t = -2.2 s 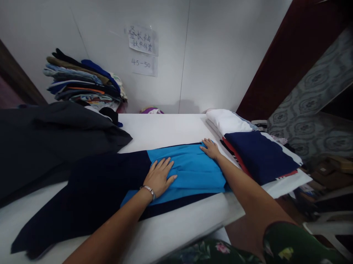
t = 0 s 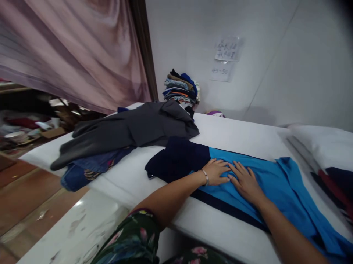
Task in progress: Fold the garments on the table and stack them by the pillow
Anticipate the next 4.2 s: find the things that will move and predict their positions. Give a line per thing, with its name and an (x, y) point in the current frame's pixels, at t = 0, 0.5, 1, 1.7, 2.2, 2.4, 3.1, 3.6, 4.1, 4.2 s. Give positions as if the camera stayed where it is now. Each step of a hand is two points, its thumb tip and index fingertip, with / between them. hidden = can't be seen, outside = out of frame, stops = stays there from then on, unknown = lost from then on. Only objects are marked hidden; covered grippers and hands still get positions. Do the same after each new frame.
navy and turquoise garment: (223, 180) (214, 175) (215, 176) (214, 176) (214, 177) (211, 173) (201, 167) (197, 167) stops
left hand: (230, 179)/(232, 170) (180, 140)/(171, 137) (179, 142)/(168, 143) (175, 141)/(168, 141) (193, 148)/(189, 147) (203, 145)/(200, 139) (224, 170)/(223, 160) stops

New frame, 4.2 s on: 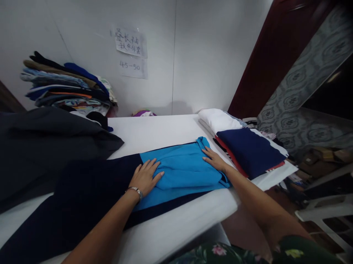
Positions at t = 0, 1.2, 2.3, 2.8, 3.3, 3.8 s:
navy and turquoise garment: (135, 187) (141, 185) (156, 185) stops
right hand: (202, 157)/(201, 148) (178, 169)/(176, 156) (174, 180)/(171, 165) stops

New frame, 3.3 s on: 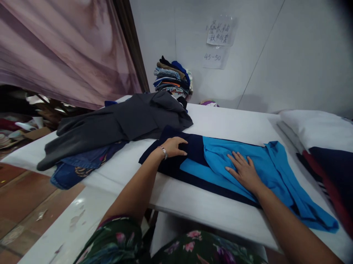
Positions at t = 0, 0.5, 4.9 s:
navy and turquoise garment: (208, 164) (208, 165) (274, 175)
left hand: (186, 155)/(188, 144) (172, 148)/(182, 142) (254, 170)/(252, 155)

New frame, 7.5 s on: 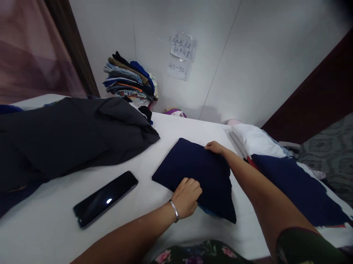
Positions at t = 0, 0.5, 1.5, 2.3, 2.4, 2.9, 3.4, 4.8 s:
left hand: (196, 200)/(199, 197) (195, 202)/(198, 199) (195, 206)/(202, 201) (181, 171)/(178, 156) (181, 171)/(178, 157) (181, 172)/(178, 157) (181, 171)/(178, 156) (178, 166)/(172, 165)
right hand: (205, 147)/(205, 151) (200, 147)/(198, 145) (210, 154)/(210, 150) unknown

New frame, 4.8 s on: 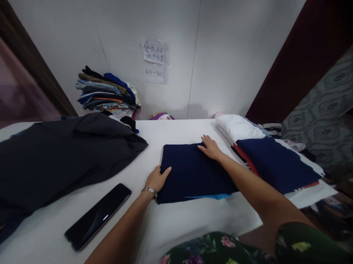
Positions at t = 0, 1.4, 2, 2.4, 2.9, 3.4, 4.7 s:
navy and turquoise garment: (193, 171) (189, 172) (195, 172) (197, 175) stops
left hand: (170, 167)/(164, 168) (171, 166)/(164, 167) (174, 168)/(171, 169) (175, 168)/(167, 158) (183, 177)/(179, 165) stops
right hand: (198, 147)/(200, 139) (220, 169)/(220, 160) (226, 172)/(223, 163) (225, 165)/(226, 154) (204, 147)/(205, 138) (206, 147)/(204, 146) (209, 156)/(209, 149)

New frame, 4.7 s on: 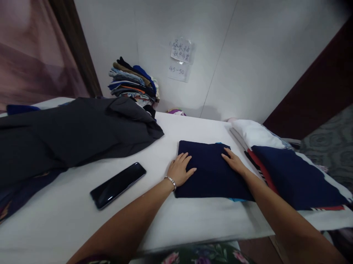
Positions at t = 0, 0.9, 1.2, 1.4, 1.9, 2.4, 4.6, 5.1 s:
navy and turquoise garment: (208, 170) (208, 168) (245, 161) (289, 157) (298, 168) (301, 171) hidden hidden
left hand: (195, 168)/(192, 157) (189, 154)/(191, 158) (221, 144)/(220, 144) (262, 140)/(257, 138) (283, 157)/(269, 155) (277, 155)/(269, 156) (124, 141)/(121, 135) (113, 148)/(99, 137)
right hand: (221, 154)/(221, 148) (243, 169)/(239, 163) (291, 163)/(283, 154) (345, 159)/(336, 151) (310, 160)/(308, 156) (289, 153)/(287, 150) unknown

